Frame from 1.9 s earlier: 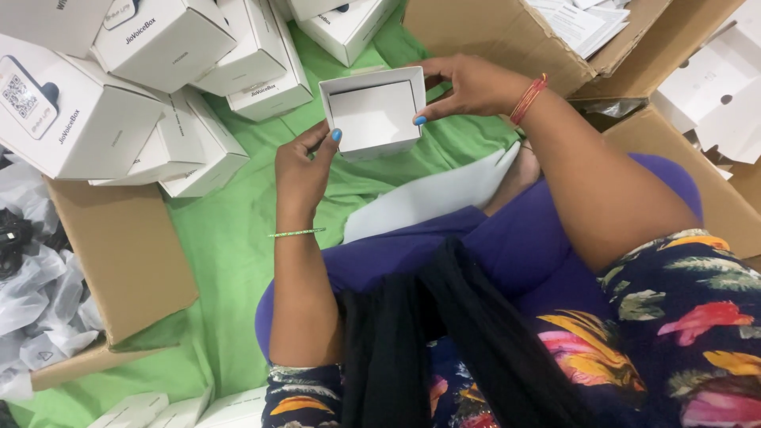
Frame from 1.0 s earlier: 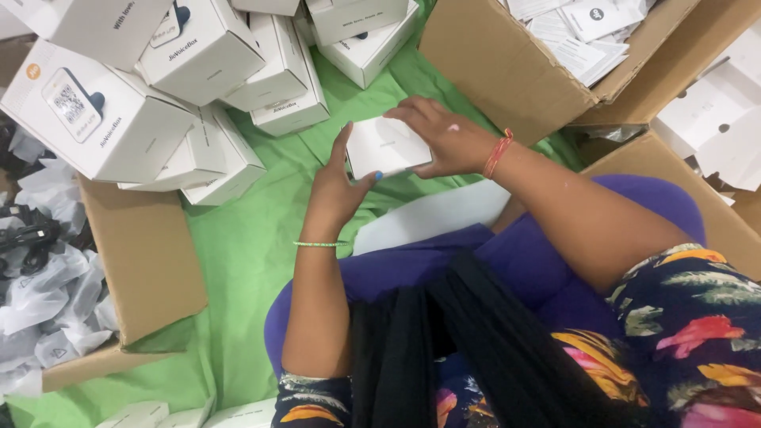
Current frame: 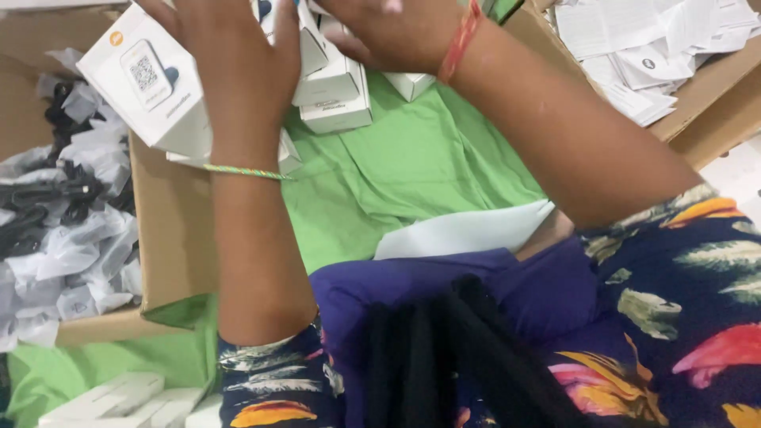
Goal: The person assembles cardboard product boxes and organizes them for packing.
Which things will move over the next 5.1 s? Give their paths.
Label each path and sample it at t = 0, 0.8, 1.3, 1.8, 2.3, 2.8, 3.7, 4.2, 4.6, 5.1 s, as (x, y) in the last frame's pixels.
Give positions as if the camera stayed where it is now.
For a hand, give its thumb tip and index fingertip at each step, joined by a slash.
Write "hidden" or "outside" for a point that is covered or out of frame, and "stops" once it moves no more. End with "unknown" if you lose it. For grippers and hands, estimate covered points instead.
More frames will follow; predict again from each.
white JioVoiceBox product box: hidden outside outside outside (432, 141) (419, 120) (418, 120) (419, 120) (440, 133) (463, 150)

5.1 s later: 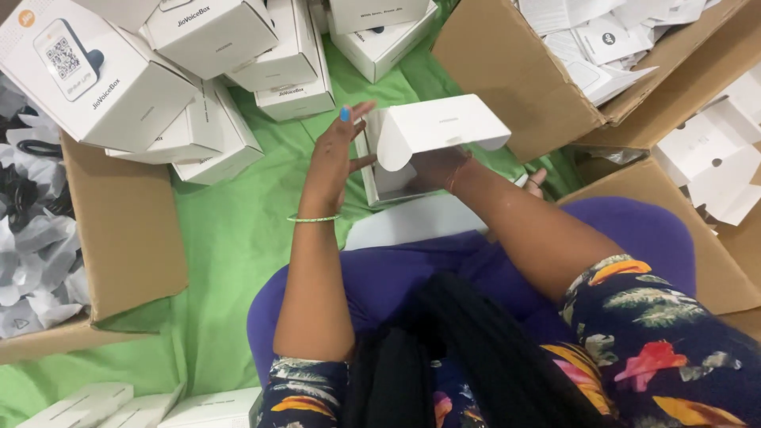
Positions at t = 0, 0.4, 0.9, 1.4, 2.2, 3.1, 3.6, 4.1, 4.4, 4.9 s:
white JioVoiceBox product box: (410, 152) (392, 136) (414, 131) stops
white cardboard insert with round hole: (385, 153) (390, 153) (404, 115) (411, 114) (610, 14) (655, 131) (708, 120) stops
folded white cardboard tray insert: hidden hidden hidden (350, 137) (365, 135) (501, 109) (603, 124) outside hidden hidden
left hand: (345, 108)/(369, 114) (296, 107)/(269, 65) (348, 116)/(342, 100) (339, 109)/(356, 98) (315, 119)/(348, 109) (461, 64)/(492, 74) (562, 70)/(590, 87) outside outside/(757, 174) (362, 109)/(365, 102)
right hand: (408, 186)/(391, 133) (414, 180)/(394, 127) (418, 156)/(410, 94) (426, 138)/(414, 83) (599, 38)/outside (665, 126)/(698, 104) (686, 143)/(753, 101) outside outside (435, 121)/(431, 76)

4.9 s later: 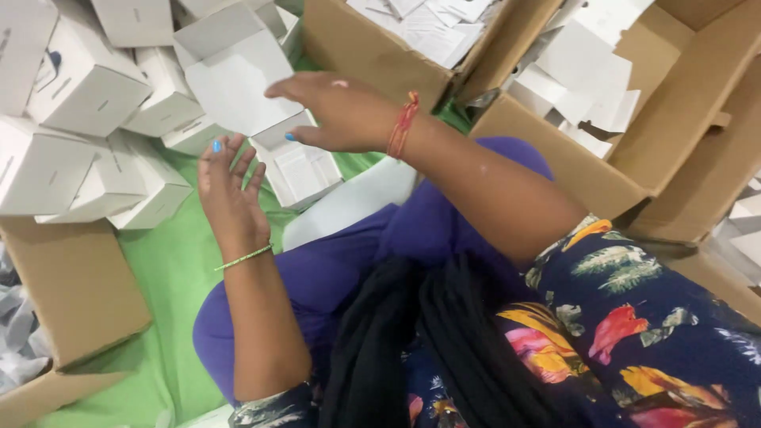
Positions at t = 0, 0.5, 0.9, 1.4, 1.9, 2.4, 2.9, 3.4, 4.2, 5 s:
white JioVoiceBox product box: (289, 155) (278, 143) (285, 144) (279, 143) (288, 147) (290, 142) (279, 152) (290, 118) (290, 124) (278, 161)
white paper leaflets: (303, 172) hidden hidden hidden (303, 174) (302, 175) (301, 142) (287, 87) hidden hidden
left hand: (219, 147)/(228, 136) (258, 145)/(252, 136) (262, 144)/(258, 138) (258, 147)/(248, 145) (258, 145)/(249, 142) (257, 146)/(251, 141) (257, 137)/(234, 124) (288, 106)/(274, 89) (206, 95)/(167, 88) (192, 186)/(232, 171)
right hand: (298, 137)/(274, 92) (308, 195)/(267, 151) (308, 199)/(273, 156) (307, 201)/(275, 164) (301, 171)/(280, 146) (310, 179)/(305, 166) (313, 160)/(295, 136) (293, 106)/(276, 31) (303, 93)/(301, 21) (313, 164)/(268, 101)

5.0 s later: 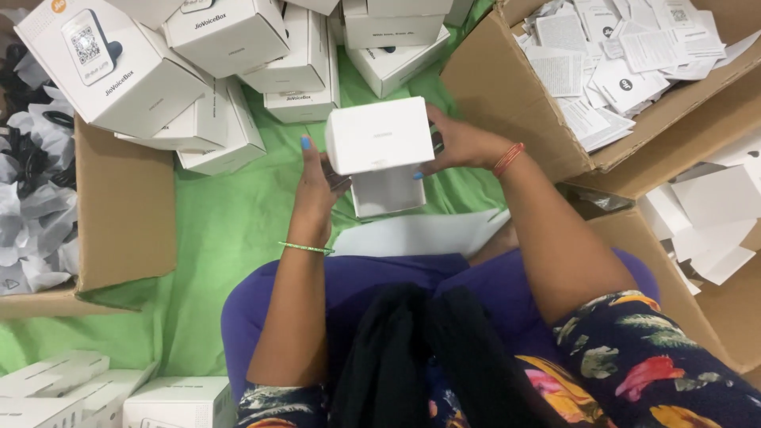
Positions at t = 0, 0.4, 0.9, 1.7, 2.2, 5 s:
white JioVoiceBox product box: (383, 157) (391, 181) (401, 185) (394, 135) (396, 142) hidden
left hand: (310, 144)/(339, 147) (356, 160)/(346, 157) (387, 200)/(372, 174) (348, 142)/(340, 116) (353, 134)/(356, 139) outside
right hand: (418, 174)/(405, 107) (436, 203)/(401, 133) (445, 229)/(418, 144) (453, 114)/(432, 89) (439, 130)/(438, 134) (249, 27)/outside

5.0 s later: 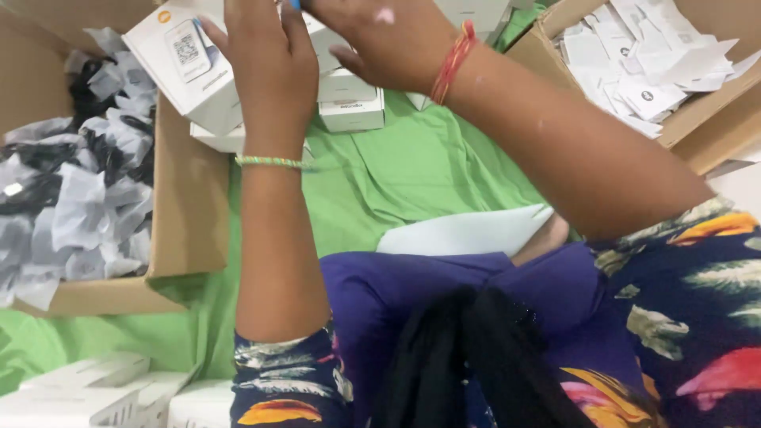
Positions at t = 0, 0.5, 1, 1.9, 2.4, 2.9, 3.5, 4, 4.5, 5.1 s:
white JioVoiceBox product box: hidden outside outside (93, 361) (445, 180) (454, 177) (464, 172) (487, 175) (492, 171) (468, 178)
left hand: (281, 34)/outside (178, 383)/(129, 355) outside outside (383, 181)/(375, 149) (477, 236)/(461, 171) (464, 222)/(462, 167) (482, 227)/(471, 164) (472, 184)/(467, 167) (436, 156)/(427, 152)
right hand: (325, 68)/(291, 18) (210, 361)/(145, 349) outside (289, 330)/(260, 274) (512, 162)/(495, 129) (486, 177)/(491, 170) (489, 181)/(501, 180) (516, 169)/(511, 166) (509, 200)/(498, 180) (495, 231)/(495, 229)

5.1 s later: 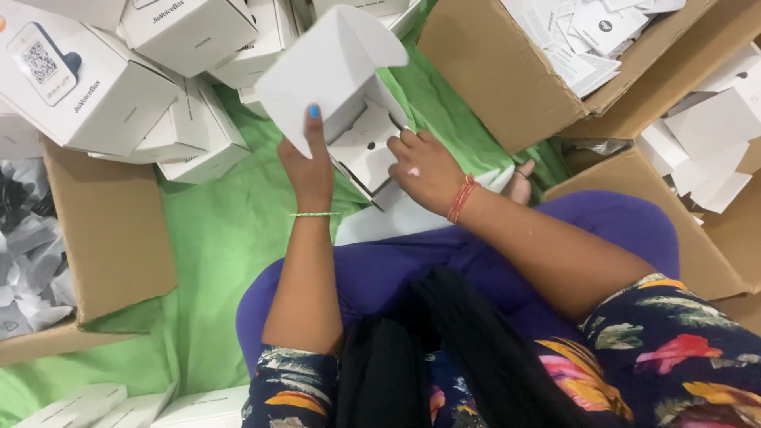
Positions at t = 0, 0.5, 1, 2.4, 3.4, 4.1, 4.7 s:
white JioVoiceBox product box: (357, 128) (357, 136) (387, 138) (396, 140) stops
white cardboard insert with round hole: (366, 149) (366, 149) (389, 156) (404, 96) (530, 15) (754, 188) outside
folded white cardboard tray insert: hidden hidden hidden (363, 116) (365, 136) (627, 130) outside
left hand: (311, 111)/(310, 108) (301, 103)/(224, 96) (340, 128)/(343, 132) (358, 126)/(324, 93) (351, 145)/(345, 122) (610, 123)/(612, 98) outside
right hand: (403, 179)/(404, 177) (396, 200)/(382, 202) (413, 184)/(376, 131) (414, 143)/(422, 89) (517, 63)/outside outside outside

